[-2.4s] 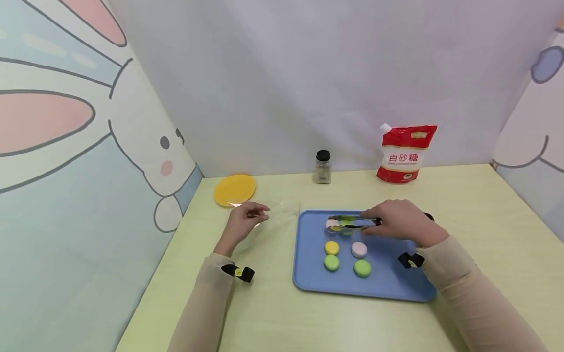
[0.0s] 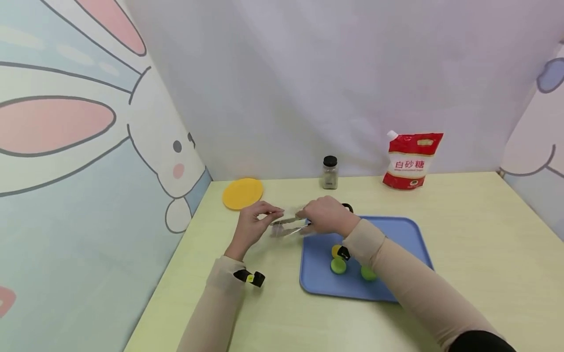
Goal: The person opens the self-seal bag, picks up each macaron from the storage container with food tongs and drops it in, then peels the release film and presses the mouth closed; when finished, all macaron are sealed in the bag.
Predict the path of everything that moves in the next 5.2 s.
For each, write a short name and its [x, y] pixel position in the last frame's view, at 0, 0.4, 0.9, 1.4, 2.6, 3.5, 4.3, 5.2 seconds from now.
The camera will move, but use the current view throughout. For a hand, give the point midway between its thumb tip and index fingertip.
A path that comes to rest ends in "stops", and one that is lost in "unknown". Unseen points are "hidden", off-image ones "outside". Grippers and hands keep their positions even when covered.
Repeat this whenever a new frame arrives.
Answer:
metal food tongs: [298, 226] [291, 222] [308, 215] [355, 207] [383, 229] [384, 232] [386, 226] [384, 226]
pink macaron: [277, 230] [269, 230] [267, 241] stops
right hand: [300, 230] [288, 227] [310, 219] [357, 215] [386, 238] [387, 243] [390, 237] [389, 235]

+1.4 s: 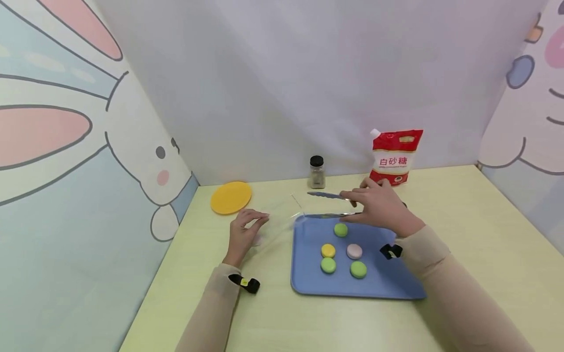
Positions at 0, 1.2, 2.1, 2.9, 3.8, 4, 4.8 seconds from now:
metal food tongs: [342, 205] [371, 226] [371, 229] [373, 223] [371, 223] [369, 221] [332, 204]
green macaron: [341, 230] [341, 230] [341, 227] [343, 220] [341, 220] [339, 219] [303, 204]
right hand: [344, 213] [374, 235] [374, 240] [377, 233] [376, 232] [373, 231] [337, 214]

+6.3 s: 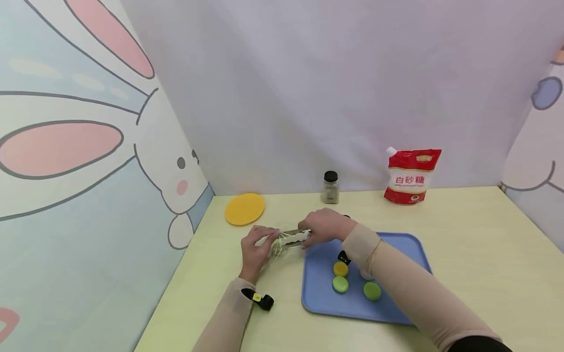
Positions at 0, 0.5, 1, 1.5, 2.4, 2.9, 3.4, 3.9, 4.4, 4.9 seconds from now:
metal food tongs: [298, 238] [320, 232] [383, 244] [400, 268] [402, 270] [404, 271] [405, 271] [405, 271] [403, 261] [367, 230]
pink macaron: [366, 274] [366, 274] [366, 274] [366, 274] [369, 264] [372, 260] [373, 260] [375, 260] [372, 252] [337, 225]
right hand: [302, 243] [323, 237] [386, 251] [404, 277] [409, 284] [412, 286] [412, 286] [415, 285] [413, 275] [375, 242]

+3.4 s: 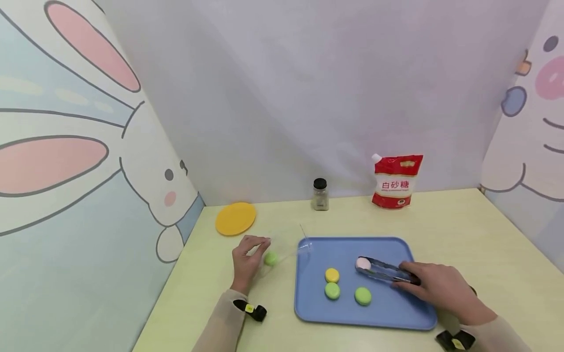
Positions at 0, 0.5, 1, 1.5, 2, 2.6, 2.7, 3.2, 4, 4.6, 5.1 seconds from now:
metal food tongs: [394, 273] [395, 273] [392, 263] [357, 234] [331, 234] [300, 240] [297, 242] [288, 245] [331, 234] [364, 270] [364, 267]
pink macaron: [363, 263] [365, 263] [362, 255] [328, 230] [304, 233] [278, 242] [275, 245] [266, 249] [269, 254] stops
right hand: [401, 287] [404, 286] [402, 277] [364, 245] [336, 244] [310, 247] [305, 248] [295, 250] [337, 246] [370, 279] [370, 277]

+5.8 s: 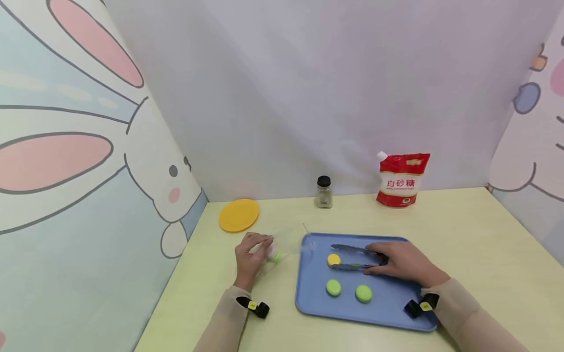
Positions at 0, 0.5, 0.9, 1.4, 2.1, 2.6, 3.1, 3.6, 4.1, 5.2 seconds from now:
metal food tongs: [364, 258] [364, 258] [364, 258] [363, 257] [341, 240] [308, 237] [301, 242] [296, 245] [318, 240] [399, 278]
yellow macaron: [334, 259] [334, 258] [334, 255] [336, 253] [314, 240] [285, 240] [279, 246] [276, 249] [284, 255] [282, 256]
green macaron: [364, 293] [364, 293] [364, 293] [364, 293] [364, 293] [364, 293] [364, 293] [364, 293] [364, 293] [361, 277]
right hand: [368, 266] [368, 266] [369, 266] [369, 264] [351, 252] [318, 246] [312, 248] [307, 249] [325, 248] [407, 290]

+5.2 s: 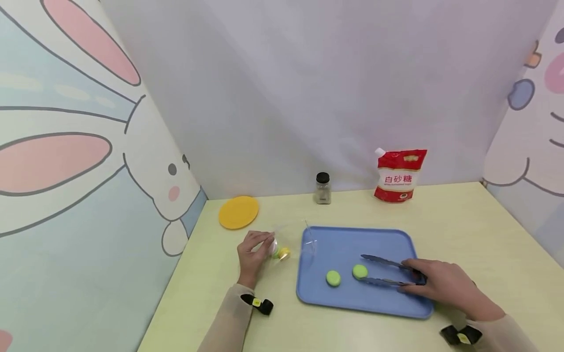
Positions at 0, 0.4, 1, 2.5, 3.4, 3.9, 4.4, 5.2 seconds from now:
metal food tongs: [397, 273] [391, 259] [394, 258] [331, 232] [334, 235] [366, 265] [368, 275] [369, 271]
green macaron: [360, 272] [357, 252] [359, 249] [301, 234] [284, 246] stops
green macaron: [333, 278] [333, 278] [333, 278] [333, 278] [333, 278] [333, 278] [333, 278] [336, 264]
right hand: [404, 284] [403, 271] [403, 271] [342, 243] [341, 242] [371, 275] [376, 285] [380, 284]

